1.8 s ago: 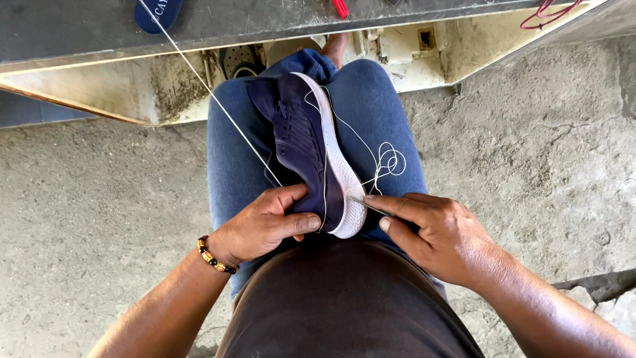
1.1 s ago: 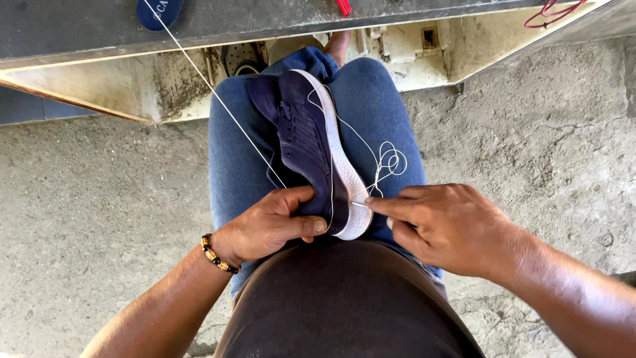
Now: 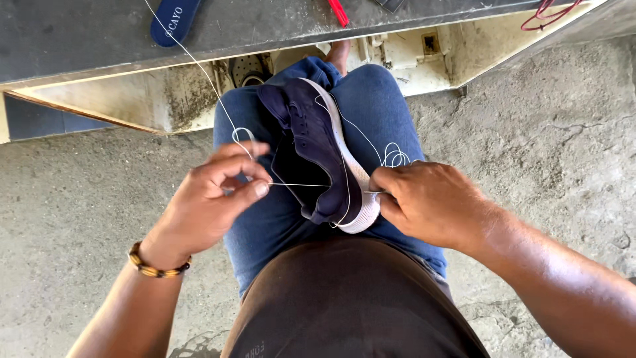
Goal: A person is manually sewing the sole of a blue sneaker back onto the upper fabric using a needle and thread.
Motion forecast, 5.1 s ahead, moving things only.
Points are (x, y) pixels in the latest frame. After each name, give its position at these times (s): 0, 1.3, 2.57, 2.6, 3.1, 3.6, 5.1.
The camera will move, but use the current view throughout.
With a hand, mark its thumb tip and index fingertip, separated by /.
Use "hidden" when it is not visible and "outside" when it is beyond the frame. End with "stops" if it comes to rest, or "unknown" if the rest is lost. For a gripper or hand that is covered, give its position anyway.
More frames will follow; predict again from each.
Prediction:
sewing awl: (376, 193) (456, 190) (380, 190) (380, 190) (389, 201) hidden (390, 182)
white thread: (288, 184) (387, 188) (376, 181) (376, 181) (375, 186) (418, 137) (362, 179)
left hand: (269, 189)/(269, 186) (319, 200)/(325, 191) (237, 161)/(236, 145) (239, 162)/(238, 146) (278, 183)/(288, 175) (336, 180)/(336, 150) (296, 188)/(305, 186)
right hand: (378, 200)/(380, 194) (447, 205)/(444, 225) (397, 192)/(389, 190) (398, 192)/(390, 191) (400, 213)/(387, 218) outside/(619, 134) (358, 207)/(389, 199)

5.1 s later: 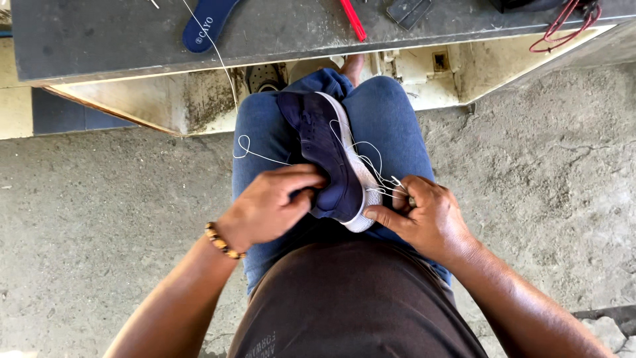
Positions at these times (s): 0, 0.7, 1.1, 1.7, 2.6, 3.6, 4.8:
navy sneaker with white sole: (330, 161) (335, 158) (333, 157) (361, 170) (356, 169) (346, 172) (349, 170)
sewing awl: (399, 189) (397, 191) (384, 189) (456, 220) (413, 228) (388, 225) (398, 215)
white thread: (376, 181) (395, 176) (381, 183) (420, 178) (420, 178) (420, 178) (398, 177)
left hand: (311, 190)/(319, 188) (261, 194)/(258, 215) (304, 191)/(278, 201) (374, 224)/(353, 235) (363, 235)/(344, 238) (356, 246)/(326, 242) (352, 223)/(361, 223)
right hand: (368, 211)/(398, 205) (365, 213)/(397, 206) (359, 215)/(394, 209) (470, 230)/(462, 216) (428, 245)/(404, 218) (413, 238)/(388, 230) (410, 224)/(410, 213)

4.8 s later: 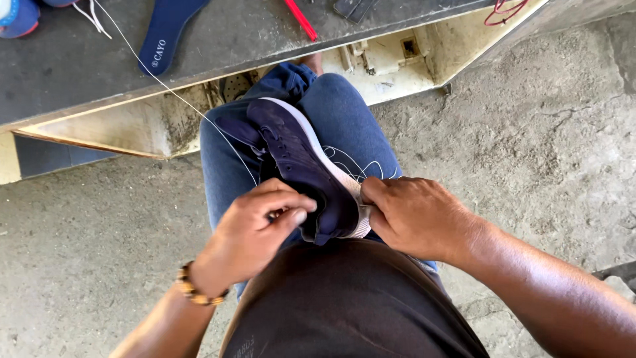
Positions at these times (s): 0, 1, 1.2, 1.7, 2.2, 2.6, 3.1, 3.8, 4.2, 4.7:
sewing awl: (366, 206) (381, 198) (374, 206) (376, 198) (382, 202) (406, 208) (520, 212) (618, 189) (395, 186) (405, 201)
white thread: (353, 169) (363, 175) (358, 179) (362, 180) (362, 183) (374, 199) (466, 140) (449, 165) (377, 180) (384, 193)
left hand: (312, 220)/(321, 218) (296, 206)/(305, 195) (213, 180)/(217, 167) (243, 192)/(243, 173) (260, 198)/(263, 178) (313, 206)/(317, 179) (400, 183)/(387, 196) (301, 173)/(302, 165) (300, 210)/(298, 197) (270, 250)/(260, 263)
right hand: (377, 212)/(377, 202) (360, 227)/(383, 211) (357, 227)/(378, 216) (387, 199)/(377, 195) (399, 205)/(384, 199) (415, 218)/(394, 215) (489, 242)/(466, 223) outside (390, 190)/(374, 161) (417, 204)/(402, 227)

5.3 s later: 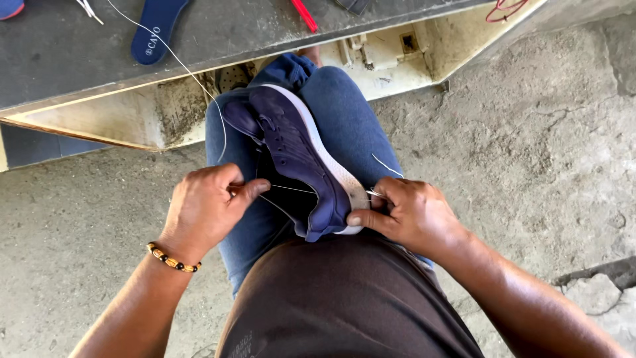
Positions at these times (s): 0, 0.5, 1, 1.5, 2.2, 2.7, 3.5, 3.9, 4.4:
navy sneaker with white sole: (300, 162) (306, 163) (304, 161) (310, 163) (308, 163) (306, 164) (313, 166) stops
sewing awl: (378, 196) (388, 203) (429, 202) (387, 212) (380, 219) (364, 214) (381, 202) (383, 202) (375, 202)
white thread: (290, 189) (274, 174) (388, 188) (394, 187) (394, 187) (393, 188) (300, 193) (282, 198) (259, 159)
left hand: (268, 184)/(237, 194) (341, 237)/(306, 223) (341, 229)/(307, 225) (337, 220)/(308, 224) (336, 219)/(307, 223) (334, 230)/(303, 227) (287, 217)/(284, 203) (243, 207)/(241, 198) (318, 198)/(333, 194)
right hand: (352, 218)/(382, 206) (380, 205)/(373, 192) (415, 210)/(417, 223) (398, 229)/(378, 209) (395, 232)/(373, 208) (389, 228)/(365, 210) (383, 208)/(387, 205) (386, 208)/(386, 203) (388, 205)/(391, 199)

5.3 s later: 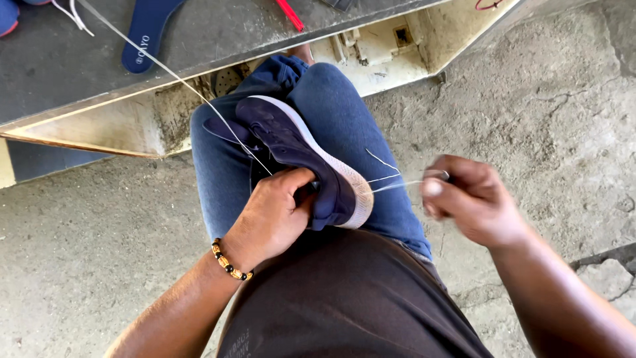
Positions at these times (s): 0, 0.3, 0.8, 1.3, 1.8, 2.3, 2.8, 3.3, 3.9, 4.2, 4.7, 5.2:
navy sneaker with white sole: (301, 164) (301, 165) (298, 167) (298, 167) (297, 151) (298, 143) (304, 174) (298, 168) (305, 169) (303, 172) (310, 170) (310, 172)
sewing awl: (437, 176) (385, 192) (377, 195) (378, 208) (387, 173) (394, 167) (398, 198) (382, 200) (384, 204) (386, 199) (397, 198) (393, 204)
white thread: (390, 185) (273, 178) (380, 185) (380, 190) (378, 167) (381, 161) (385, 195) (375, 194) (377, 194) (377, 197) (385, 191) (308, 192)
left hand: (301, 206)/(325, 189) (221, 177)/(233, 159) (245, 196)/(245, 162) (296, 219)/(303, 198) (305, 193)/(316, 190) (326, 173)/(322, 176) (322, 221)/(314, 222) (317, 212)/(314, 217) (318, 195)/(307, 208) (320, 202)/(310, 212) (307, 197)/(299, 205) (288, 194)/(282, 201)
right hand: (433, 200)/(431, 221) (363, 216)/(383, 210) (396, 199)/(379, 192) (383, 213)/(374, 213) (371, 184)/(370, 190) (382, 175)/(378, 181) (382, 212)/(381, 218) (375, 214)/(372, 216) (386, 213)/(374, 218) (383, 214)/(376, 216) (402, 207)/(391, 204) (409, 211)/(393, 199)

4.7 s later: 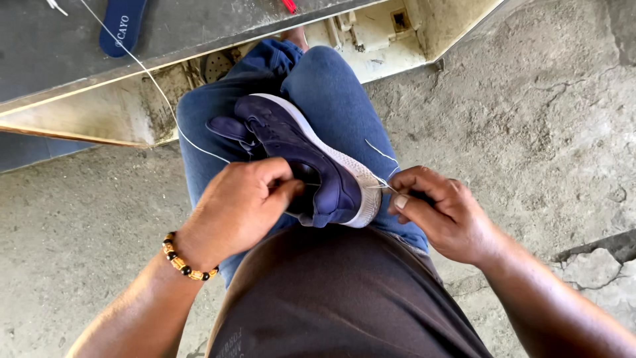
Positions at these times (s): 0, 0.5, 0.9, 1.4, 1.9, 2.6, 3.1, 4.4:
navy sneaker with white sole: (302, 161) (303, 164) (303, 164) (303, 164) (303, 164) (303, 164) (302, 162) (313, 177)
sewing awl: (394, 190) (390, 196) (388, 199) (392, 194) (399, 194) (393, 204) outside hidden
white thread: (382, 183) (301, 185) (299, 183) (300, 184) (301, 184) (308, 192) (473, 128) (392, 161)
left hand: (299, 190)/(291, 198) (279, 187)/(273, 194) (274, 181)/(268, 192) (276, 182)/(271, 192) (274, 180)/(266, 191) (294, 192)/(294, 192) (341, 245)/(305, 219) (320, 179)/(311, 157)
right hand: (399, 200)/(387, 196) (406, 203)/(389, 192) (404, 206)/(390, 194) (411, 200)/(393, 189) (419, 202)/(401, 191) (408, 205)/(391, 198) outside/(626, 97) (463, 113)/(460, 110)

